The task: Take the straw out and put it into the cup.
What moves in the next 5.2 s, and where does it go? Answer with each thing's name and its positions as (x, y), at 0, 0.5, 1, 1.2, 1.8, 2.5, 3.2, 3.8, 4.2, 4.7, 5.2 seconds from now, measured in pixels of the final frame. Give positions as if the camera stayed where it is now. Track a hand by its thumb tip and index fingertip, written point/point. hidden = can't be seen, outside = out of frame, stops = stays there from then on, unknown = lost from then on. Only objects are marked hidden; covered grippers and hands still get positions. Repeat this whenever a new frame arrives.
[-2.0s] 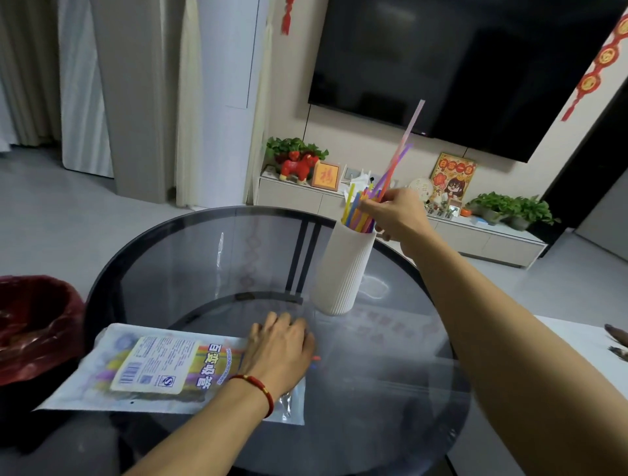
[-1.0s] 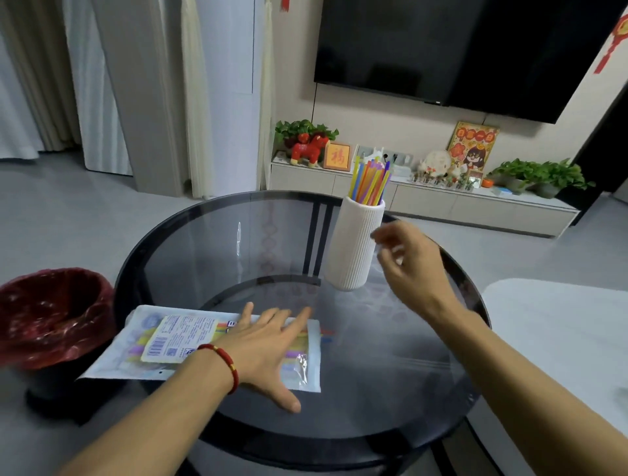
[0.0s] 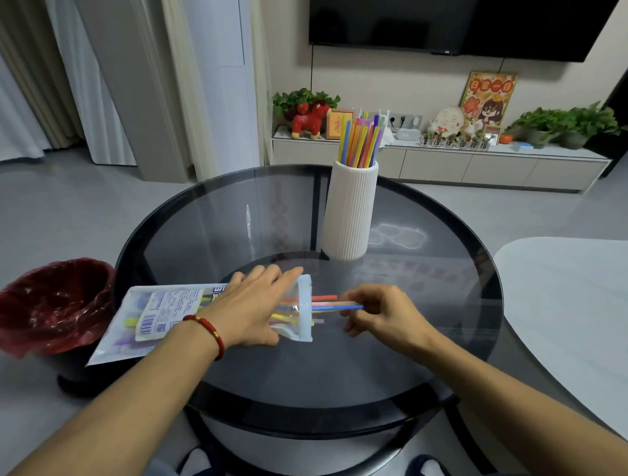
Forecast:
plastic straw package: (206, 316) (205, 315) (189, 317) (187, 316) (186, 311) (186, 311) (186, 311) (186, 311) (186, 311) (186, 311) (213, 300)
bunch of red, blue and yellow straws: (289, 307) (293, 304) (375, 279) (394, 268) (396, 251) (484, 167) (383, 101) (362, 125) (356, 152) hidden hidden
left hand: (278, 332)/(301, 263) (278, 332)/(314, 267) (331, 311)/(311, 305) (330, 301)/(322, 305) (311, 293)/(308, 286) (325, 302)/(320, 284) (322, 301)/(318, 284) (323, 301)/(319, 283) (322, 302)/(318, 285) (328, 302)/(318, 266) (289, 332)/(303, 254)
right hand: (359, 315)/(343, 309) (354, 292)/(352, 296) (418, 256)/(415, 259) (406, 246)/(395, 247) (373, 264)/(383, 283) (421, 170)/(409, 180) (353, 139)/(365, 152) (374, 109)/(418, 19) (350, 112)/(355, 56) (355, 128)/(364, 88) (353, 291)/(344, 285)

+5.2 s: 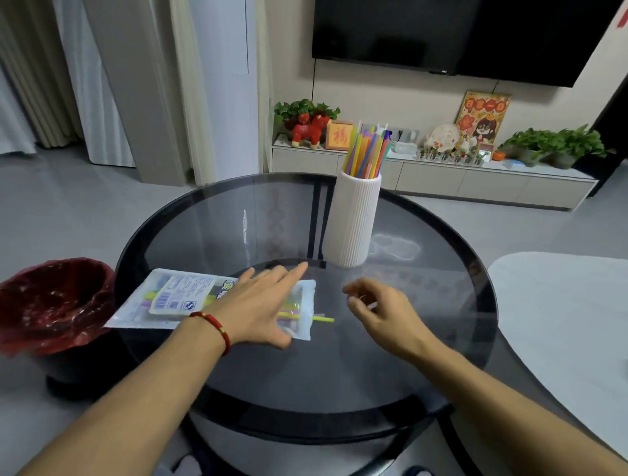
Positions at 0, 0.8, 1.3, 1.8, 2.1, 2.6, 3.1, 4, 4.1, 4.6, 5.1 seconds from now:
plastic straw package: (218, 302) (235, 308) (222, 307) (196, 311) (188, 320) (197, 318) stops
bunch of yellow, purple and pink straws: hidden (287, 319) (299, 315) (333, 299) (374, 270) (449, 224) (430, 230) (383, 144) (382, 143) (368, 148) hidden
bunch of green and yellow straws: hidden hidden hidden hidden (183, 318) (196, 313) stops
left hand: (289, 338)/(305, 261) (299, 329)/(323, 264) (283, 325)/(313, 272) (305, 329)/(314, 271) (326, 296)/(314, 302) (330, 315)/(327, 290) (327, 314)/(328, 292) (330, 312)/(330, 296) (330, 312)/(330, 296) (329, 312)/(330, 295) (328, 312)/(325, 282)
right hand: (353, 298)/(345, 292) (303, 322)/(310, 330) (335, 326)/(334, 302) (389, 307)/(395, 305) (417, 275)/(442, 244) (407, 232)/(398, 256) (385, 245)/(381, 265) (364, 141)/(378, 146) (367, 128)/(402, 104) (363, 126)/(387, 74) (350, 154)/(364, 119)

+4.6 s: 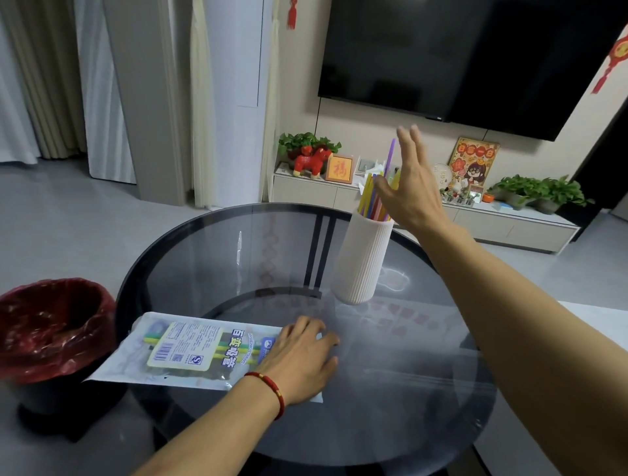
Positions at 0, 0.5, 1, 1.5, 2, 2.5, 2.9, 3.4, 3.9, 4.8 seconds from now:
plastic straw package: (211, 353) (211, 353) (224, 361) (253, 261) (241, 274) (249, 332) (241, 336) stops
bunch of green and yellow straws: (211, 347) (211, 347) (237, 358) (278, 317) (297, 318) (450, 332) (445, 308) (423, 303) (491, 163) (392, 177)
left hand: (336, 353)/(336, 335) (336, 354)/(332, 321) (299, 385)/(303, 313) (289, 326)/(350, 286) (279, 334)/(341, 277) (342, 386)/(333, 312) (377, 350)/(361, 351) (328, 343)/(323, 332) (333, 341)/(328, 325) (331, 341)/(325, 326)
right hand: (378, 174)/(402, 130) (363, 198)/(376, 166) (360, 313)/(356, 307) (352, 321)/(323, 335) (350, 339)/(348, 337) (462, 297)/(446, 296) (390, 314)/(386, 321) (394, 307)/(391, 321) (447, 168)/(434, 174) (391, 150)/(446, 101)

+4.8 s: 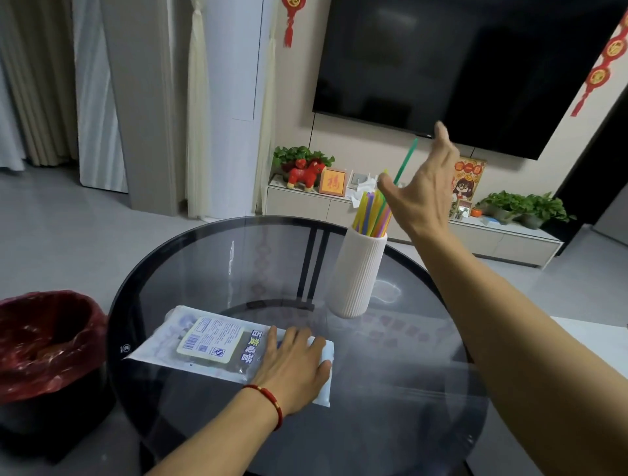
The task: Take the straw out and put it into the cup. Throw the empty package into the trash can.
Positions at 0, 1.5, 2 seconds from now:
plastic straw package: (235, 351) (40, 344) (36, 335)
left hand: (326, 357)/(319, 341) (68, 386)/(109, 343) outside/(38, 319)
right hand: (385, 171)/(436, 127) (105, 353)/(65, 357) (82, 350)/(68, 345)

